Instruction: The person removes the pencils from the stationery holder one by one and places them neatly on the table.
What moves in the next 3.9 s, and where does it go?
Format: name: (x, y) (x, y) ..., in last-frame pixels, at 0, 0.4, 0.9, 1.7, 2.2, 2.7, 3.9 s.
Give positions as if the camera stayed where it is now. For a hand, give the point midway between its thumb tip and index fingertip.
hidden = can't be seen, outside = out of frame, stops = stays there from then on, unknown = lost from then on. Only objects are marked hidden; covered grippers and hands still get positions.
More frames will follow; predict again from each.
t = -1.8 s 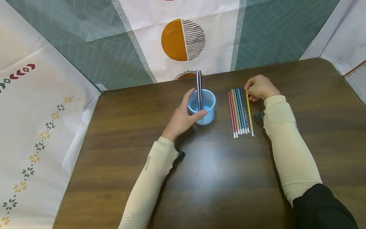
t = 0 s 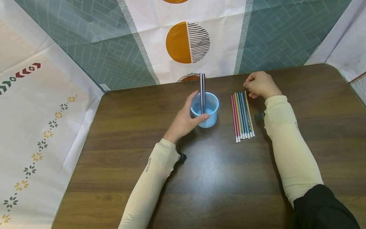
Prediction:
dark blue pencil: (204, 96) (204, 96) (204, 96) (205, 97) (206, 97) (207, 96) (211, 91)
right hand: (243, 84) (226, 75) (201, 88) (203, 92) (204, 91) (206, 91) (211, 85)

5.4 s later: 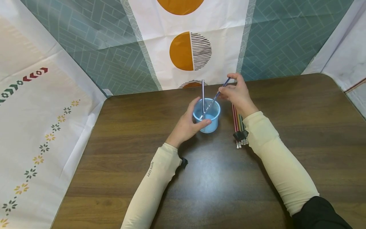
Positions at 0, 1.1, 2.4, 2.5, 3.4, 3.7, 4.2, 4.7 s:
dark blue pencil: (216, 97) (231, 90) (262, 92) (263, 92) (259, 111) (257, 114) (253, 117) (255, 118)
right hand: (223, 81) (241, 73) (266, 69) (267, 70) (257, 90) (253, 95) (249, 99) (249, 99)

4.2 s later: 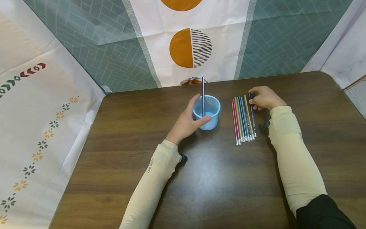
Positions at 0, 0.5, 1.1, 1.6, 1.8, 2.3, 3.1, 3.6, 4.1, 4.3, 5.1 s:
dark blue pencil: (253, 115) (254, 116) (255, 116) (255, 117) (253, 117) (251, 117) (251, 117) (251, 117) (251, 117) (251, 117) (245, 108)
right hand: (248, 97) (248, 97) (250, 97) (251, 98) (250, 97) (245, 97) (247, 97) (246, 97) (246, 100) (245, 100) (239, 89)

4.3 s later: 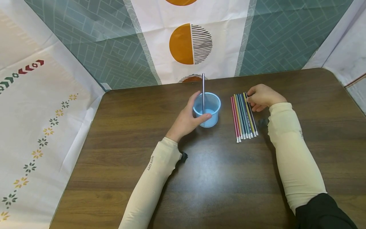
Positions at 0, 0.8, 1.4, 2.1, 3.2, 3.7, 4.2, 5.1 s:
silvery purple pencil: (204, 96) (204, 96) (205, 97) (206, 97) (216, 89) (219, 87) (221, 88) (218, 93)
right hand: (246, 98) (240, 86) (204, 90) (206, 90) (214, 83) (219, 73) (225, 71) (226, 77)

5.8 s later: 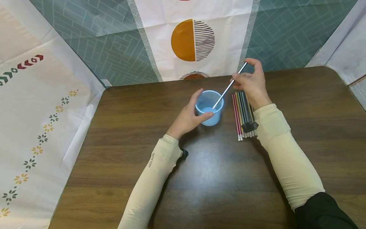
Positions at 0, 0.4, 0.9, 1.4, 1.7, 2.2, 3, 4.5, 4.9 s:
silvery purple pencil: (230, 85) (237, 82) (252, 80) (266, 87) (268, 97) (264, 104) (262, 109) (264, 114) (264, 114)
right hand: (238, 67) (247, 64) (262, 61) (270, 66) (267, 74) (263, 82) (258, 88) (261, 94) (262, 94)

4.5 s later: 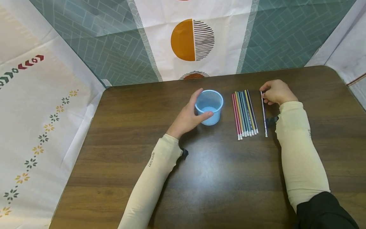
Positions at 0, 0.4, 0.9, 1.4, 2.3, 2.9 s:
silvery purple pencil: (264, 114) (264, 114) (264, 114) (259, 113) (255, 111) (255, 111)
right hand: (261, 93) (261, 93) (262, 100) (256, 100) (251, 97) (251, 97)

